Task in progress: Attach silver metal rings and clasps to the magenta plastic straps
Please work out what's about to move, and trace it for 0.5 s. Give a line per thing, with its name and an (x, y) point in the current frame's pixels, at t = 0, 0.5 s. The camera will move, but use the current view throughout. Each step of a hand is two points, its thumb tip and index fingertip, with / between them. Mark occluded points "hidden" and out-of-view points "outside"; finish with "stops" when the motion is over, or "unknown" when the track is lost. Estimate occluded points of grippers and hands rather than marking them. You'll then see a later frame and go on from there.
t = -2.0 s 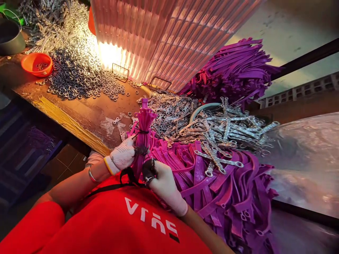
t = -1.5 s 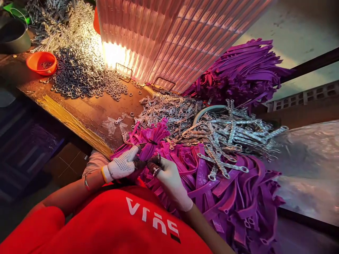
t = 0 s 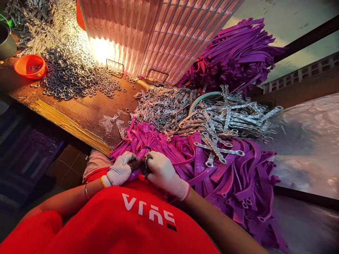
tied bundle of magenta straps: (143, 150) (138, 135)
left hand: (138, 163)/(138, 163) (137, 148)/(132, 141)
right hand: (147, 167)/(145, 167) (127, 158)/(130, 149)

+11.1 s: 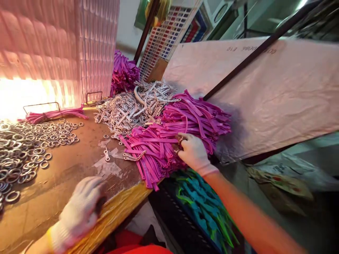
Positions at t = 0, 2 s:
large pile of loose magenta straps: (177, 134) (184, 136)
left hand: (96, 202)/(107, 184) (190, 112)/(199, 115)
right hand: (177, 144)/(177, 138) (194, 109)/(200, 113)

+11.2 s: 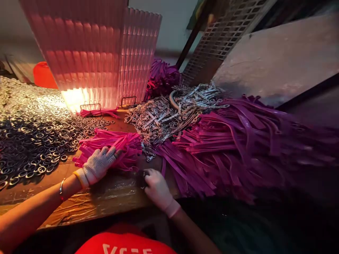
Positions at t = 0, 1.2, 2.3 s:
small handful of magenta straps: (177, 164) (174, 157) (120, 147)
left hand: (107, 164)/(122, 152) (111, 179)/(121, 172) (105, 206)/(114, 190)
right hand: (149, 183)/(144, 179) (176, 162)/(178, 162) (106, 170)/(104, 158)

